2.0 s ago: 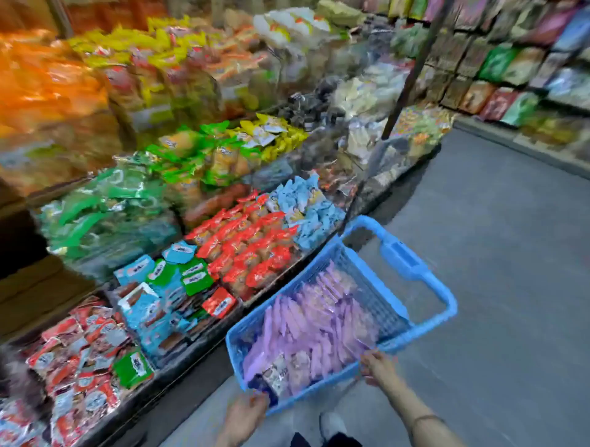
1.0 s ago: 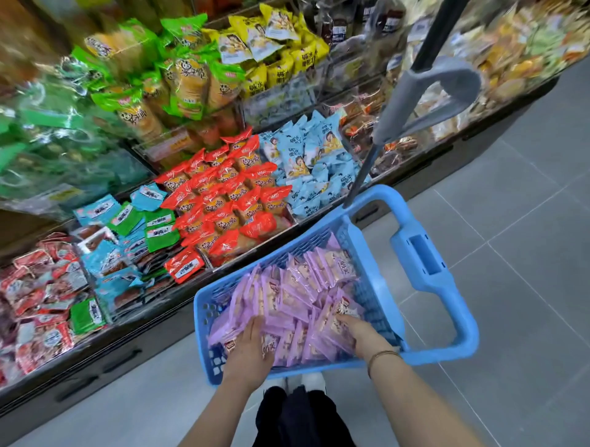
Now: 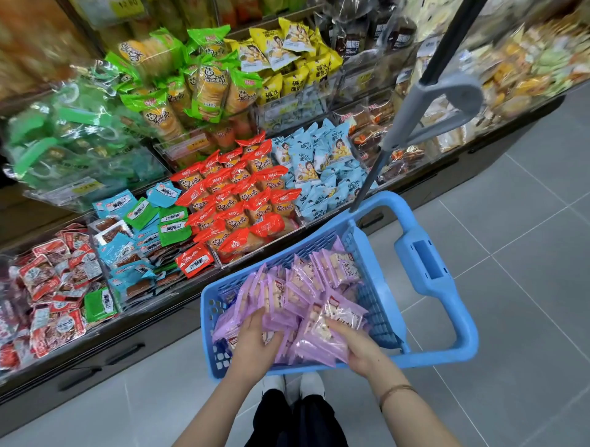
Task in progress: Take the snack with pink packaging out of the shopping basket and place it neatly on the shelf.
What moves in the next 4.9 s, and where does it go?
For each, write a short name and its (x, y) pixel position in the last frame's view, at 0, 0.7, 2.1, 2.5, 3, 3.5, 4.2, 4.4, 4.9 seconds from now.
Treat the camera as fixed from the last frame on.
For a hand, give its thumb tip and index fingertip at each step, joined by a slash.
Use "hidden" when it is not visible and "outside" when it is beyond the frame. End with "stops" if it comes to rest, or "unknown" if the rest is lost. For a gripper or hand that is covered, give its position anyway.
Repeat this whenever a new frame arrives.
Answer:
pink snack packet: hidden hidden (338, 267) (337, 266) (303, 308) (97, 373) outside outside outside
stack of pink snack packets: (327, 332) (239, 371) (257, 339) (223, 366) (133, 419) outside outside outside outside
left hand: (281, 327)/(268, 305) (235, 357)/(239, 350) (254, 328)/(231, 320) (219, 357)/(207, 352) (123, 413)/(129, 404) outside outside outside outside
right hand: (320, 319)/(319, 319) (320, 330)/(331, 330) (334, 287)/(322, 296) (332, 274)/(329, 280) (312, 326)/(313, 322) (121, 387)/(121, 379) outside outside outside

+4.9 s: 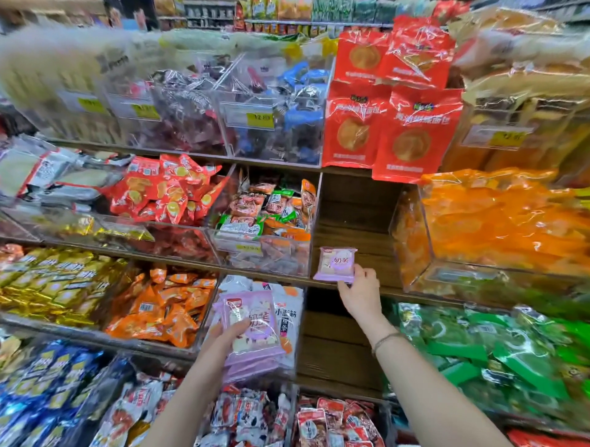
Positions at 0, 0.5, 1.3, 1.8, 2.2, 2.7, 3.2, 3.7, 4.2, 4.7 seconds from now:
pink snack packet: (336, 265) (332, 233) (331, 229) stops
pink snack packet: hidden hidden (305, 298) (365, 271) (361, 258) (373, 240) (372, 233) stops
pink snack packet: hidden hidden hidden hidden hidden hidden hidden (301, 319) (356, 250) (337, 226)
stack of pink snack packets: (251, 332) (262, 303) (293, 324) (294, 329) (295, 329) (293, 328) (295, 329) (294, 338) (293, 334) (292, 333)
left hand: (245, 319)/(235, 310) (253, 288)/(241, 289) (290, 294)/(275, 297) (297, 309)/(272, 308) (297, 311)/(273, 310) (296, 311)/(270, 311) (298, 311)/(274, 310) (294, 305)/(283, 311) (287, 310)/(279, 313) (286, 313)/(285, 313)
right hand: (341, 280)/(352, 267) (327, 253)/(332, 235) (308, 310)/(309, 313) (381, 286)/(378, 287) (362, 281)/(359, 264) (358, 254)/(366, 243) (357, 251)/(368, 236) (314, 329)/(312, 328) (367, 265)/(365, 260) (350, 232)/(352, 233)

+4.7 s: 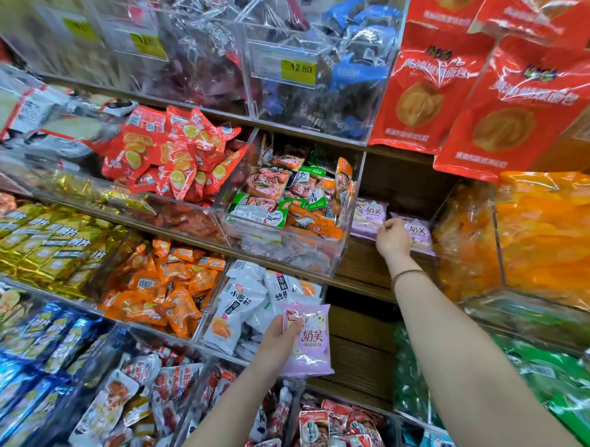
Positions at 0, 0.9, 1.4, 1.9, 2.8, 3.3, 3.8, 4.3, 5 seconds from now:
stack of pink snack packets: (306, 338) (317, 337) (410, 272) (411, 230) (417, 233) (417, 233) (417, 233) (417, 233) hidden
left hand: (301, 317)/(300, 316) (307, 319)/(306, 324) (325, 367)/(326, 341) (328, 362)/(326, 329) (329, 355)/(327, 313) outside outside outside outside
right hand: (384, 226)/(386, 226) (337, 348)/(333, 347) (426, 284)/(420, 280) (423, 259)/(422, 257) (410, 296)/(410, 279) outside outside outside outside

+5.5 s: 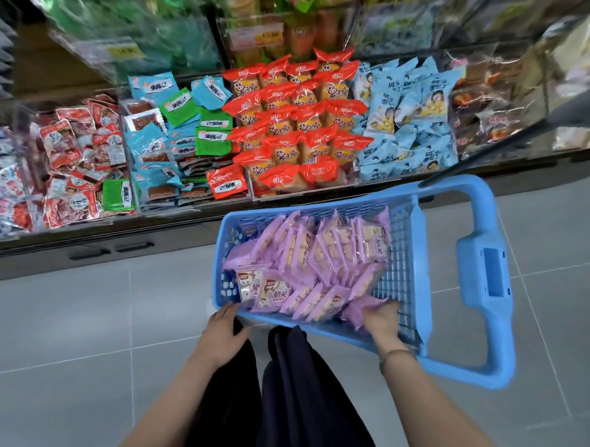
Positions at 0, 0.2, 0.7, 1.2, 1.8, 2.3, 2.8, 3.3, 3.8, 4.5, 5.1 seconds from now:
stack of pink snack packets: (361, 311) (366, 311) (313, 281) (308, 299) (309, 283) (316, 265) (273, 269) (267, 270) (290, 286) (214, 320) (197, 286)
left hand: (249, 326)/(239, 301) (287, 311)/(279, 292) (319, 267)/(314, 258) (304, 266)/(304, 251) (305, 282)/(302, 245) (294, 232)/(316, 231) (283, 271)/(268, 256) (263, 268)/(274, 261) (298, 276)/(289, 272) (215, 311)/(223, 303) (197, 277)/(206, 272)
right hand: (365, 310)/(383, 307) (372, 324)/(379, 308) (309, 328)/(312, 311) (313, 279)/(314, 263) (321, 286)/(348, 265) (333, 254)/(340, 245) (368, 242)/(358, 250) (364, 266)/(360, 263) (315, 285)/(314, 292) (350, 317)/(358, 308) (272, 289)/(274, 247)

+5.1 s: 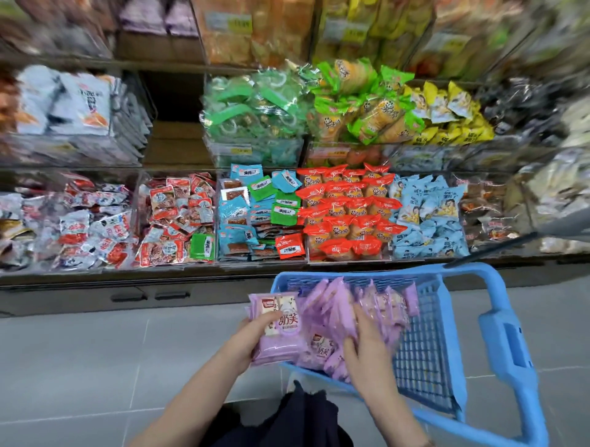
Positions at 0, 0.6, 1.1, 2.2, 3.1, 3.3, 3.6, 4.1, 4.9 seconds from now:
pink snack packet: (343, 312) (129, 295) (156, 201) (145, 78) (132, 37) stops
pink snack packet: hidden hidden hidden hidden hidden hidden (71, 85) (173, 57) (174, 40)
stack of pink snack packets: (277, 327) (107, 306) (107, 218) (55, 114) (49, 96) (59, 99) (83, 109) (103, 115) (95, 116)
left hand: (283, 318)/(282, 316) (119, 291)/(139, 289) (107, 206)/(124, 212) (45, 96)/(69, 108) (38, 79)/(64, 90) (48, 79)/(78, 95) (53, 64)/(95, 108) (93, 91)/(99, 109) (86, 88)/(108, 111)
right hand: (347, 334)/(351, 298) (131, 307)/(138, 270) (148, 211)/(165, 211) (161, 70)/(163, 79) (142, 40)/(172, 33) (106, 55)/(124, 56) (89, 93)/(100, 96) (182, 66)/(185, 70) (93, 109)/(120, 120)

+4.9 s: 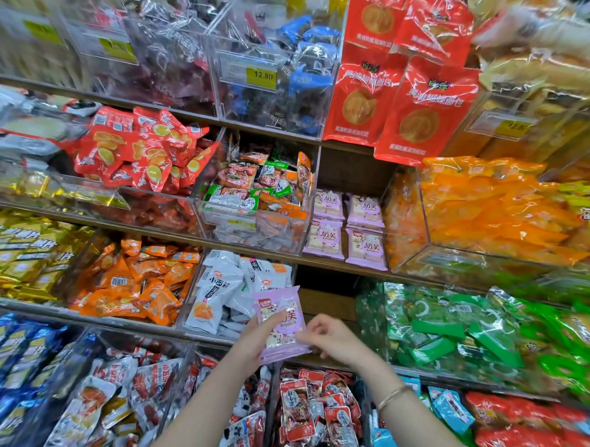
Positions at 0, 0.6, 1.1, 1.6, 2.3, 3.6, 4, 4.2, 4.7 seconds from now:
pink snack packet: (281, 319) (338, 276) (335, 206) (330, 199) stops
stack of pink snack packets: (281, 329) (282, 330) (281, 330) (282, 330) (346, 282) (367, 203) stops
left hand: (294, 309)/(283, 310) (268, 296)/(279, 306) (277, 314)/(282, 320) (279, 313)/(285, 315) (268, 315)/(259, 307) (265, 321)/(259, 310) (264, 321)/(258, 311) (269, 317)/(257, 304) outside
right hand: (293, 334)/(304, 334) (357, 292)/(353, 293) (344, 220)/(339, 218) (333, 246)/(334, 237) (356, 287)/(349, 291) (363, 218)/(359, 227) (355, 230)/(359, 224) (356, 255)/(359, 245) outside

